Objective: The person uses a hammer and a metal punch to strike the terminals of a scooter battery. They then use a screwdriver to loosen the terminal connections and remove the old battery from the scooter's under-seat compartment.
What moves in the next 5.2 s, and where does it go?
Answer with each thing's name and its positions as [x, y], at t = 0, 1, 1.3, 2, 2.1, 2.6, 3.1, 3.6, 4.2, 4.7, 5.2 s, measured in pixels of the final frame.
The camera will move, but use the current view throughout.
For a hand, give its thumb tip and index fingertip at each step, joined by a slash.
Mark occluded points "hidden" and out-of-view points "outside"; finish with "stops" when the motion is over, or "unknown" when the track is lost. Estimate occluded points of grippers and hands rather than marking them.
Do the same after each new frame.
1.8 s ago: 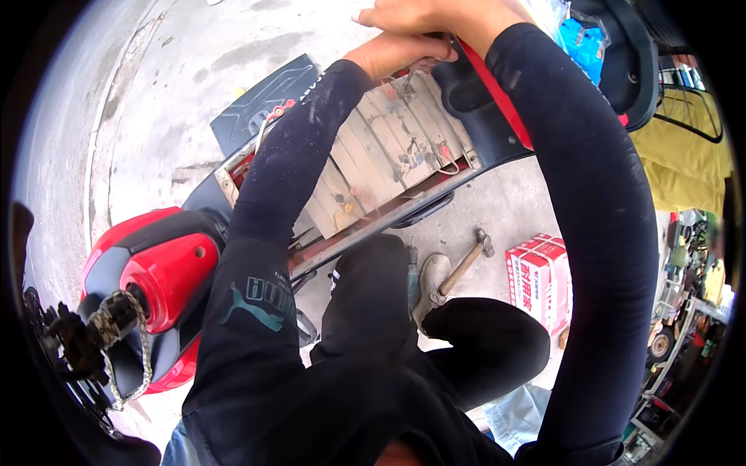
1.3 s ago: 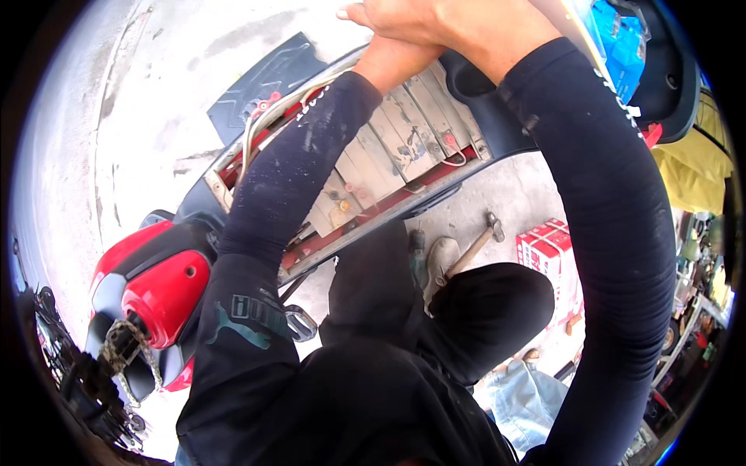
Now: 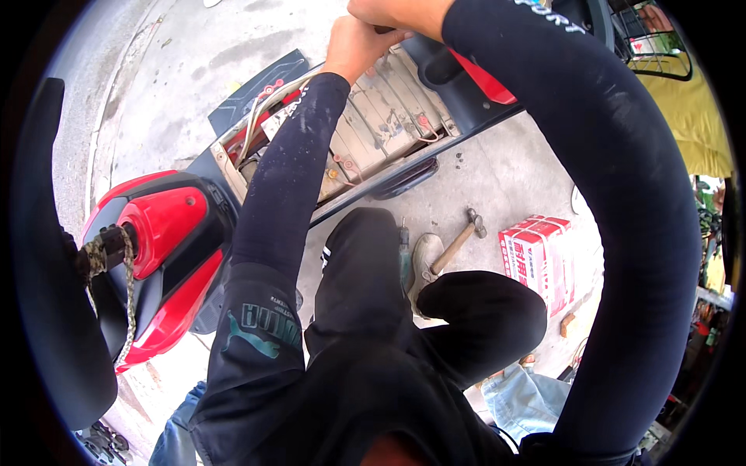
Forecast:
black-handled screwdriver: [384, 27] [368, 25] [377, 25] [374, 19] [383, 27] [379, 15] outside [517, 135] outside [379, 33] [379, 42]
left hand: [407, 30]/[389, 29] [387, 42]/[378, 32] [397, 37]/[391, 34] [369, 46]/[374, 33] [365, 56]/[378, 48] [365, 55]/[375, 53] [342, 3]/outside [297, 42]/[301, 33] [372, 75]/[363, 68] [377, 71]/[364, 52] [374, 75]/[369, 54]
right hand: [375, 15]/[378, 12] [386, 23]/[387, 17] [380, 18]/[380, 10] [380, 23]/[384, 22] [393, 27]/[396, 27] [357, 22]/[358, 15] outside [529, 127]/[545, 106] [399, 12]/outside [381, 6]/outside [389, 3]/outside

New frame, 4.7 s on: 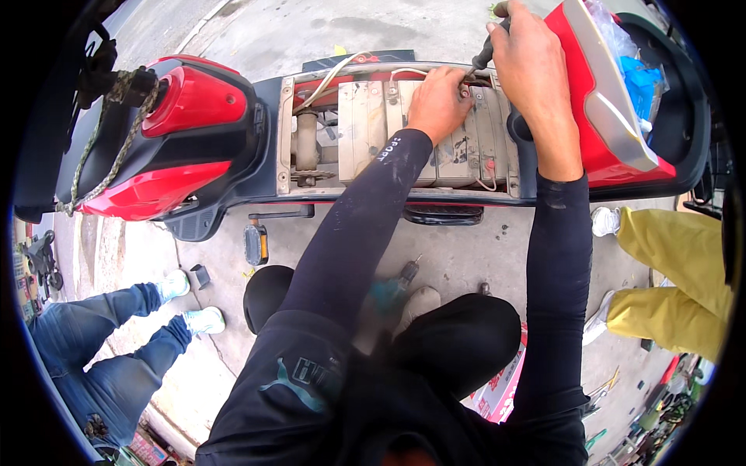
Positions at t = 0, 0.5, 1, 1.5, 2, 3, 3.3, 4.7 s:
black-handled screwdriver: [486, 52] [483, 65] [481, 66] hidden hidden [449, 31] [409, 41] [411, 43]
left hand: [471, 100]/[467, 76] [466, 102]/[470, 81] [470, 104]/[470, 87] [528, 80]/[528, 74] [507, 62]/[492, 47] [453, 55]/[448, 44] [412, 61]/[410, 52] [394, 84]/[396, 77]
right hand: [498, 27]/[505, 16] [508, 31]/[513, 21] [508, 31]/[511, 27] [524, 29]/[526, 37] [498, 26]/[504, 23] outside [409, 13]/outside [419, 6]/outside

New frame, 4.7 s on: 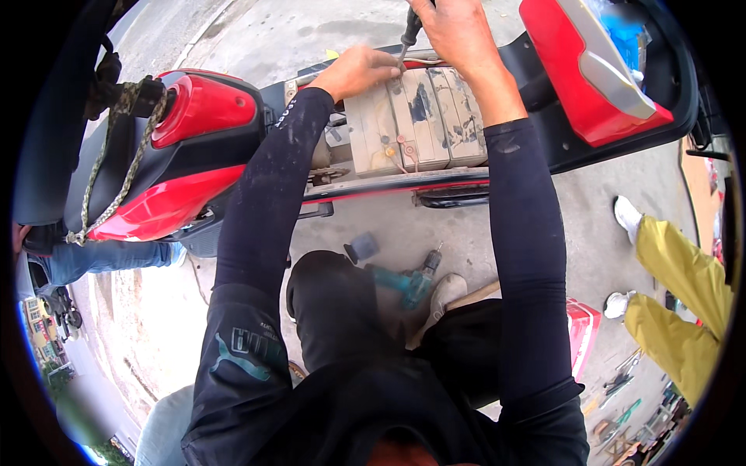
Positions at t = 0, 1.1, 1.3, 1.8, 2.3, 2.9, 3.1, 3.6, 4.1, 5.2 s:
black-handled screwdriver: [411, 29] hidden hidden [384, 19] [387, 9] [403, 10] [396, 10] [406, 13] [404, 9] [392, 13]
wooden-handled ball-peen hammer: [478, 295] [478, 295] [489, 291] [507, 275] [541, 123] outside [564, 16] outside [586, 10] [500, 272]
left hand: [397, 72]/[397, 66] [404, 9]/[390, 25] unknown
right hand: outside [484, 195]/[475, 182] [510, 279]/[518, 278] [497, 278]/[499, 281] [545, 146]/[547, 166] outside outside outside unknown

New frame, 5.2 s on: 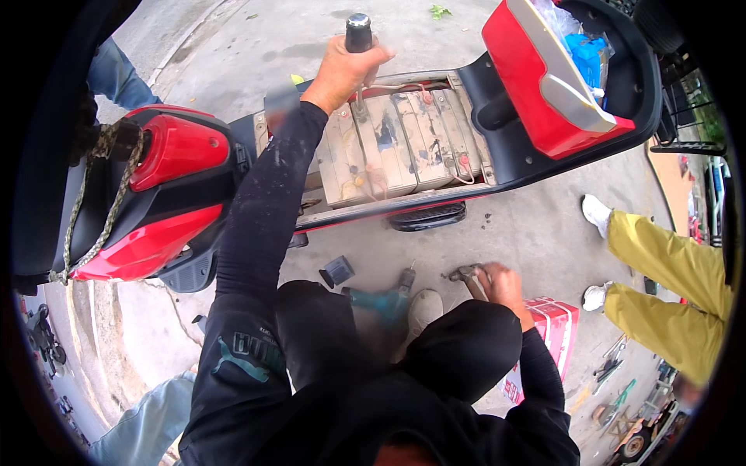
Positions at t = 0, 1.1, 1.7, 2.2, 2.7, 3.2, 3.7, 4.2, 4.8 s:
black-handled screwdriver: [358, 42] [364, 54] [349, 63] [344, 64] [352, 69] [361, 66] [351, 70] [371, 78] [451, 43]
left hand: [390, 52]/[374, 62] [380, 51]/[374, 55] [376, 63]/[357, 61] [374, 68]/[355, 51] [374, 77]/[362, 63] [387, 80]/[368, 73] [369, 80]/[362, 67] [352, 112]/[357, 102] [387, 75]/[389, 71]
right hand: [480, 270]/[483, 264] [307, 15]/[334, 38] [330, 36]/[350, 31] [341, 45]/[345, 35] [359, 56]/[356, 50] [347, 44]/[352, 33] [351, 55]/[347, 36] [369, 60]/[359, 39] [463, 36]/[475, 21]

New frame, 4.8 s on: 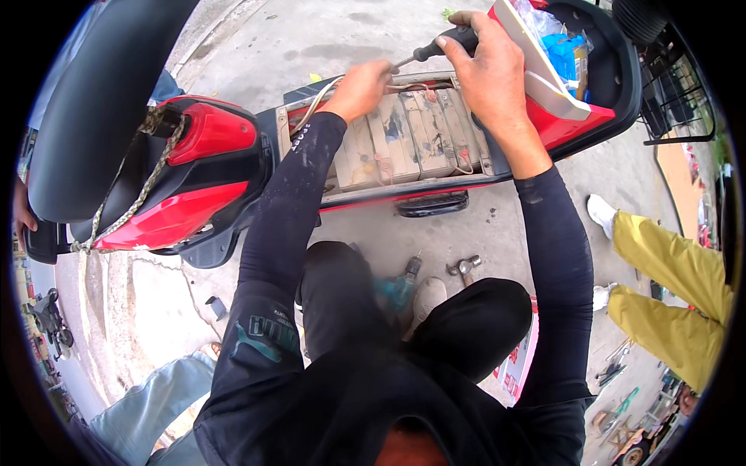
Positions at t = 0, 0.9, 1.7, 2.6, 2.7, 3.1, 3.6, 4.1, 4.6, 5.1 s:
black-handled screwdriver: [436, 48] [441, 67] [441, 70] [440, 69] [442, 68] [439, 70] [432, 66] hidden hidden hidden
short white battery cable with red caps: [406, 86] [406, 86] [406, 86] [406, 86] [406, 86] [406, 86] [406, 86] [399, 87] [394, 88] [389, 89]
left hand: [389, 77]/[391, 73] [432, 104]/[430, 85] [432, 105]/[429, 86] [431, 103]/[429, 90] [432, 104]/[429, 90] [431, 104]/[429, 89] [428, 89]/[423, 69] [437, 64]/[435, 57] [442, 71]/[431, 66] [364, 92]/[354, 89]
right hand: [446, 41]/[456, 27] [443, 41]/[455, 32] [454, 45]/[454, 43] [456, 42]/[456, 42] [454, 38]/[457, 39] [433, 37]/[451, 36] [424, 34]/[427, 28] [421, 37]/[423, 30] [419, 51]/[415, 45] [431, 48]/[426, 44]

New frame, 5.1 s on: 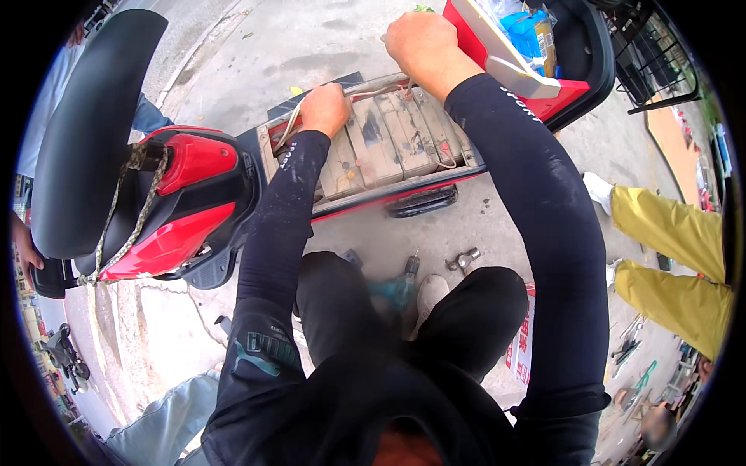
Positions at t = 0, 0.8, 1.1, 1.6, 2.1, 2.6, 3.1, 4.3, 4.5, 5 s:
black-handled screwdriver: hidden hidden hidden [586, 193] [522, 236] [520, 200] [512, 161] [464, 133] [458, 124] [458, 92]
short white battery cable with red caps: [373, 92] [382, 87] [384, 90] [524, 233] [504, 253] stops
left hand: [349, 98]/[339, 96] [357, 88]/[354, 90] [359, 97]/[361, 100] [475, 231]/[481, 221] [435, 151]/[431, 139] [418, 148]/[443, 146] [442, 142]/[445, 138] [426, 141]/[432, 140] [432, 139]/[439, 129] [478, 117]/[469, 113]
right hand: [406, 48]/[402, 44] [409, 51]/[404, 34] [405, 47]/[396, 34] [600, 194]/[605, 172] [537, 234]/[543, 228] [535, 202]/[544, 196] [521, 158]/[535, 154] [474, 137]/[476, 115] [470, 123]/[471, 105] [498, 160]/[505, 145]

